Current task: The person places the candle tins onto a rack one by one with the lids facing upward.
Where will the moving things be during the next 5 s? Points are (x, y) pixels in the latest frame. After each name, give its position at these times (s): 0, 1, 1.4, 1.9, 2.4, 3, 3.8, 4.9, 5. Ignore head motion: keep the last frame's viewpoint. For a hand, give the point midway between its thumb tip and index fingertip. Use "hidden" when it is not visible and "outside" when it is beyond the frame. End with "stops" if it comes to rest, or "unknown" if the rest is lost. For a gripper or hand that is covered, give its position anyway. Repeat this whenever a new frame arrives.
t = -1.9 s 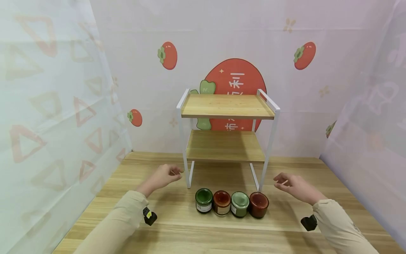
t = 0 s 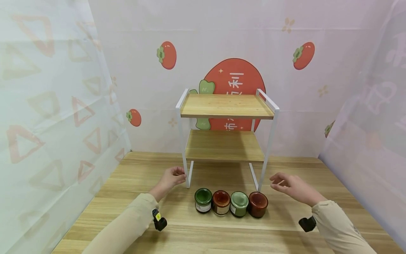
right hand: (272, 184) (266, 187) (262, 190) (257, 193) (254, 198) (256, 201) (258, 206) stops

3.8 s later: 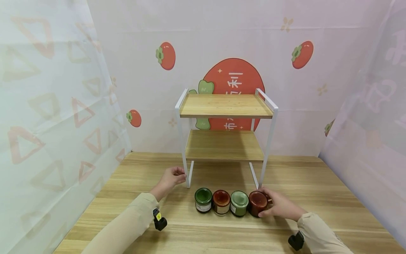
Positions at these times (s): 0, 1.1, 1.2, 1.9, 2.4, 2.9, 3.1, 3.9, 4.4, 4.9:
dark red candle jar with black lid: (258, 203) (258, 204) (258, 204) (259, 203) (260, 185) (254, 188) (254, 189) (254, 183) (252, 172) (236, 139)
right hand: (258, 205) (258, 206) (258, 206) (259, 205) (260, 187) (255, 184) (254, 186) (253, 181) (252, 169) (236, 134)

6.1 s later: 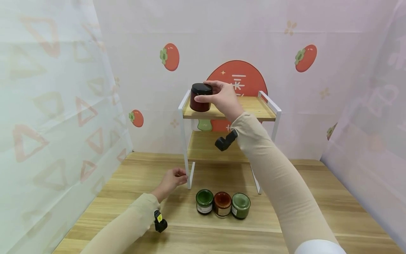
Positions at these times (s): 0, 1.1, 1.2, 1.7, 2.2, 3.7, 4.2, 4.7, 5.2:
right hand: (199, 89) (196, 92) (196, 92) (195, 93) (196, 92) (229, 120) (240, 150) (247, 175) (245, 191)

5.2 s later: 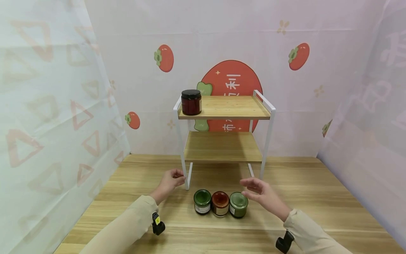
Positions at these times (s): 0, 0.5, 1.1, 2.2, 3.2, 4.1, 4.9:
light green candle jar with black lid: (238, 205) (238, 205) (238, 204) (238, 204) (242, 200) (243, 190) (241, 190)
right hand: (242, 190) (239, 196) (238, 200) (237, 207) (241, 201) (241, 188) (241, 188)

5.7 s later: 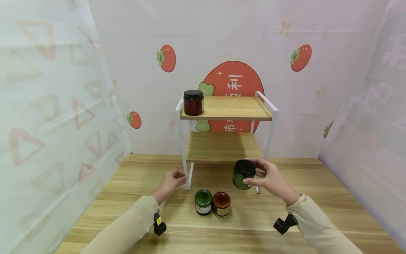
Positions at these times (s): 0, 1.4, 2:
light green candle jar with black lid: (244, 174) (228, 101) (219, 96)
right hand: (245, 172) (229, 93) (220, 88)

